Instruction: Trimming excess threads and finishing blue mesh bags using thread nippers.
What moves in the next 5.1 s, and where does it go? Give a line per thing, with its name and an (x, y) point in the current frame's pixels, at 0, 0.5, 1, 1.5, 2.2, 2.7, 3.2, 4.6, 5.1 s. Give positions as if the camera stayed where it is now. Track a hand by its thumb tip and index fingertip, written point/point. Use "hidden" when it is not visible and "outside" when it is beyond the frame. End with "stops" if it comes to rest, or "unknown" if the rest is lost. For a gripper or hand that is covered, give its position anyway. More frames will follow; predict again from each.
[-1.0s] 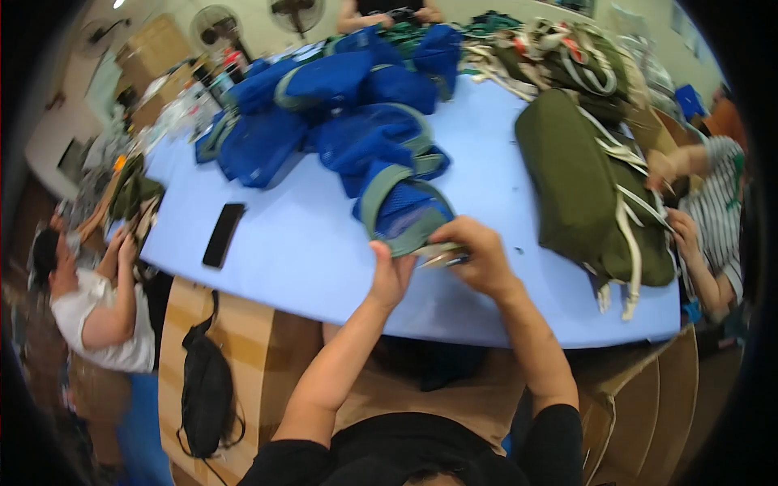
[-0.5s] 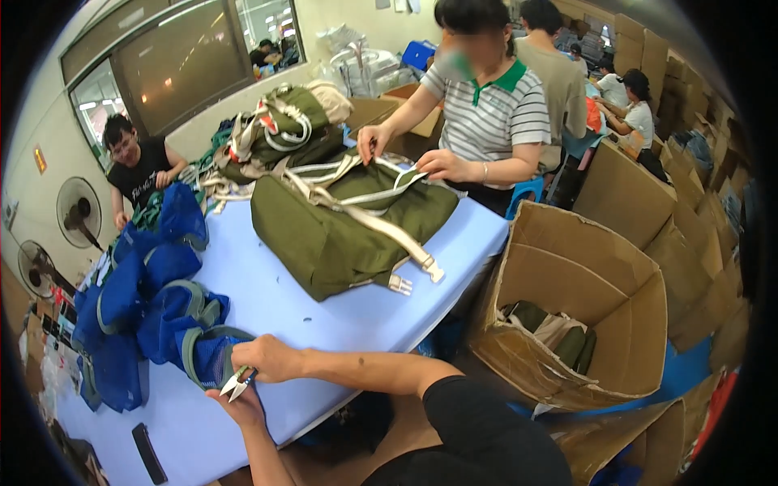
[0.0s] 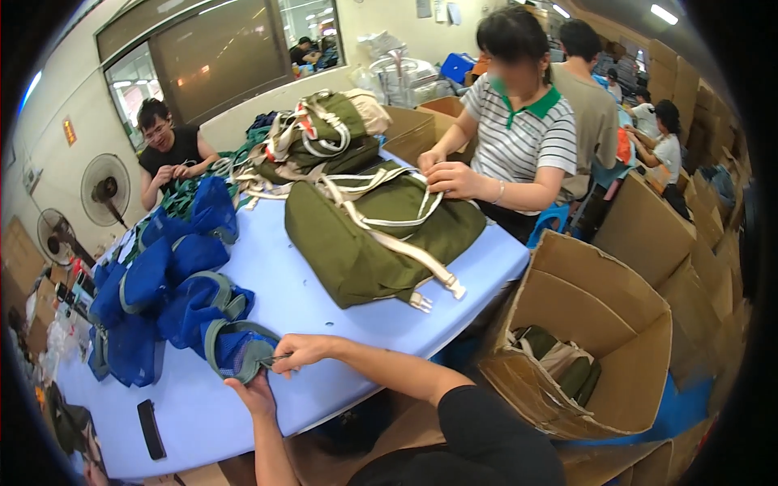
metal thread nippers: (275, 360) (281, 347) (275, 338) (279, 351) (276, 352) (274, 355) (279, 362) (285, 320) (278, 334)
right hand: (276, 373)/(281, 372) (274, 356)/(278, 349) (285, 352)/(278, 330) (287, 353)/(286, 339) (286, 351)/(284, 340) (285, 353)/(284, 342) (281, 361)/(281, 350) (273, 333)/(276, 323) (278, 336)/(278, 329)

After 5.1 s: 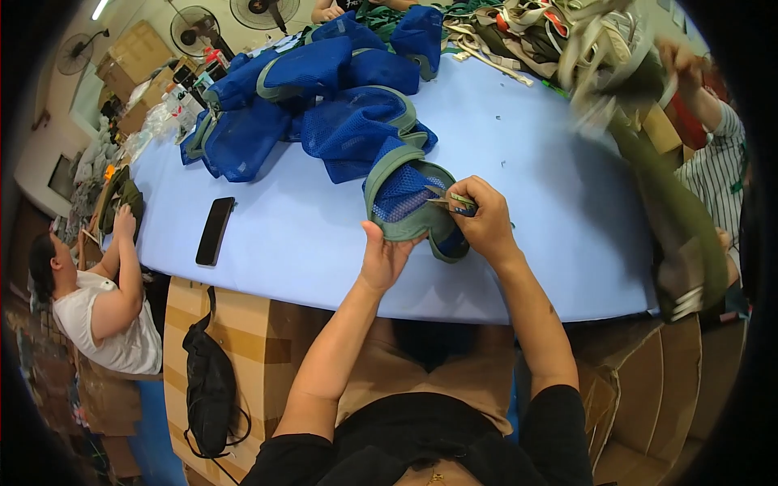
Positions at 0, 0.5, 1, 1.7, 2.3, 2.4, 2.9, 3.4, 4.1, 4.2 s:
left hand: (359, 220)/(416, 193) (325, 221)/(378, 181) (327, 221)/(380, 184) (332, 218)/(387, 185) (327, 217)/(383, 182) (326, 214)/(378, 179) (320, 215)/(374, 180) (317, 214)/(370, 181) (399, 236)/(382, 207) (387, 232)/(371, 206)

